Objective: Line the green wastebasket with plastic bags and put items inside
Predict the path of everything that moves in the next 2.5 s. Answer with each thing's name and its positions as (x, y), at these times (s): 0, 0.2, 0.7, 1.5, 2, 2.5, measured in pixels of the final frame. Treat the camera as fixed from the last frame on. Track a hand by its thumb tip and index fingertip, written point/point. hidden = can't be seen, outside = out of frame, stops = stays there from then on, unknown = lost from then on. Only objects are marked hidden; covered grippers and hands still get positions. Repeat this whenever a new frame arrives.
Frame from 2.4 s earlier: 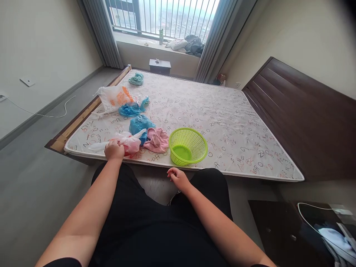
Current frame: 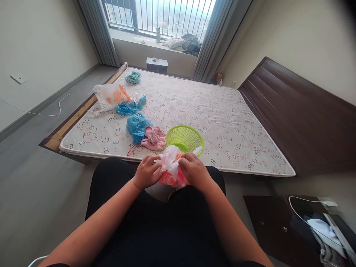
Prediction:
white plastic bag with orange print: (171, 163) (174, 162) (171, 155) (171, 165) (160, 165) (158, 170)
red plastic bag: hidden hidden (179, 165) (170, 175) (157, 173) (155, 178)
left hand: (164, 169)/(163, 168) (167, 171)/(172, 167) (135, 147)/(137, 149) (134, 147)/(136, 149) (138, 148)/(139, 151) (141, 150)/(140, 154)
right hand: (180, 163)/(179, 166) (179, 166)/(177, 168) (206, 157)/(209, 161) (206, 155)/(208, 155) (179, 168)/(176, 160) (169, 167)/(168, 172)

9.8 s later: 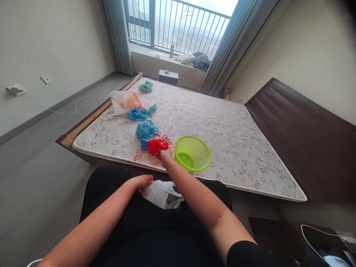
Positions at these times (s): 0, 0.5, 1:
white plastic bag with orange print: (161, 194) (162, 195) (156, 181)
red plastic bag: (157, 145) (167, 137) (167, 137)
left hand: (154, 183)/(151, 185) (157, 183)/(154, 185) (146, 156)/(144, 153)
right hand: (158, 148)/(159, 144) (156, 152)/(158, 151) (164, 169)/(163, 169)

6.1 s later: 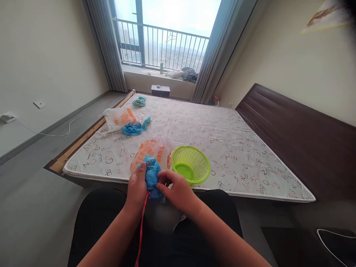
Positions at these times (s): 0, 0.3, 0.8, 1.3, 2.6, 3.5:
blue plastic bag with red drawstring: (152, 176) (162, 183) (171, 183) (174, 185) (173, 188) (182, 200)
left hand: (144, 162)/(151, 167) (152, 169)/(164, 175) (172, 186)/(170, 184) (170, 181)/(170, 182) (166, 178)/(167, 180) (157, 174)/(154, 169)
right hand: (157, 185)/(156, 180) (160, 193)/(160, 191) (177, 180)/(178, 181) (186, 176)/(187, 177) (185, 192)/(188, 195) (198, 188)/(191, 165)

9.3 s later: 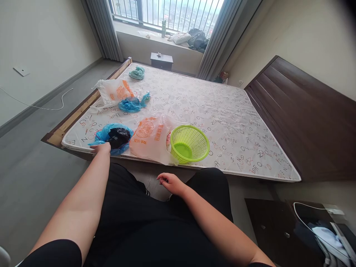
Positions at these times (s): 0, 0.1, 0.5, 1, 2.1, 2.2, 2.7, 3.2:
white plastic bag with orange print: (151, 138) (151, 138) (151, 138) (150, 136) (145, 129) (145, 128) hidden hidden
right hand: (161, 182)/(156, 180) (161, 181)/(157, 180) (165, 175)/(161, 172) (163, 177)/(159, 176) (163, 178)/(159, 177) (163, 178)/(159, 178) (163, 173)/(160, 172) (156, 163)/(152, 162)

